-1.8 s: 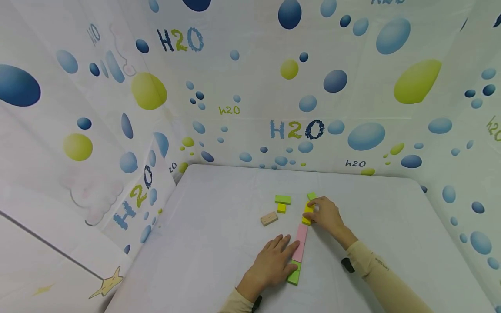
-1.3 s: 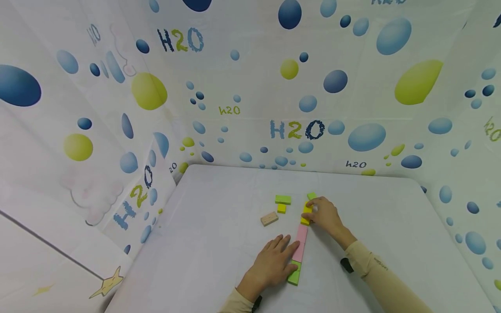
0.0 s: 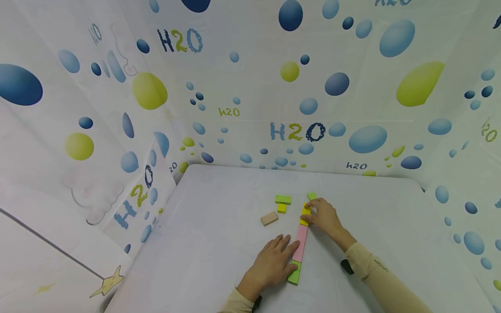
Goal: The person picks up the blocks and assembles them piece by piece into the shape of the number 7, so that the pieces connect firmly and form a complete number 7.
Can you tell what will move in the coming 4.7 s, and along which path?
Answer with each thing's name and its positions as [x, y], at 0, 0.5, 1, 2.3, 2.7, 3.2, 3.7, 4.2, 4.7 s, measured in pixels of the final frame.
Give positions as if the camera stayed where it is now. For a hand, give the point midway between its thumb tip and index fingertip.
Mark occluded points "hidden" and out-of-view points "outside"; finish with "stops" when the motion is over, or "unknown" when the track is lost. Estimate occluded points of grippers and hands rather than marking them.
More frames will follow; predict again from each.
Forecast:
right hand: [298, 212] [298, 213] [298, 212] [305, 202] [307, 196] stops

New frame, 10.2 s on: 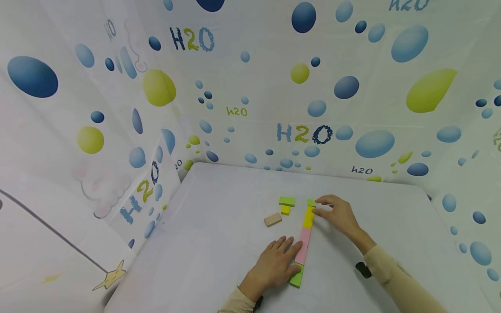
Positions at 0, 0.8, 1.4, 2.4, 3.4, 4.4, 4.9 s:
left hand: [295, 254] [294, 251] [289, 226] [282, 202] stops
right hand: [308, 206] [299, 232] [298, 237] [296, 242] [296, 242] unknown

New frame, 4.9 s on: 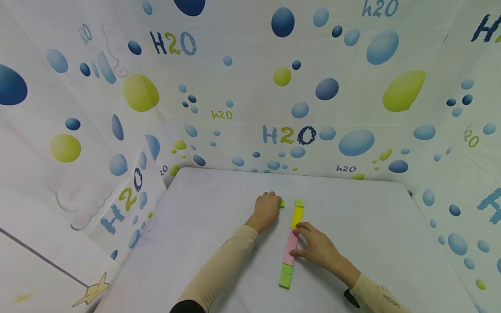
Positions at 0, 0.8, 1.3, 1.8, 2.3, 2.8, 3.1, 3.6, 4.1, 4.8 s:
long green block: [280, 203] [284, 204] [285, 204] [286, 204] [288, 203] stops
left hand: [271, 203] [275, 204] [276, 203] [278, 203] [279, 203] stops

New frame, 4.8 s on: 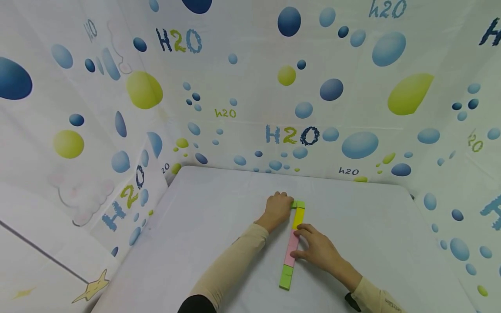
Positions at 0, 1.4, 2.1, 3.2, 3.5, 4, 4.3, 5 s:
left hand: [284, 203] [284, 202] [285, 200] [268, 205] [264, 209] [260, 220] stops

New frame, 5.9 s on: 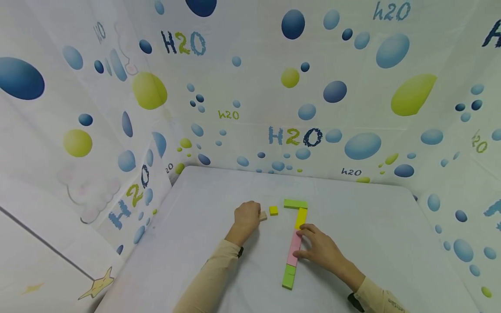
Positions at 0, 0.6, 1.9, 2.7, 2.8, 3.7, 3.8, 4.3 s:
plain wooden block: [261, 217] [260, 211] [260, 206] [262, 203] [262, 203] [266, 204] [267, 204] [271, 204]
left hand: [252, 215] [251, 211] [253, 203] [255, 201] [255, 201] [260, 201] stops

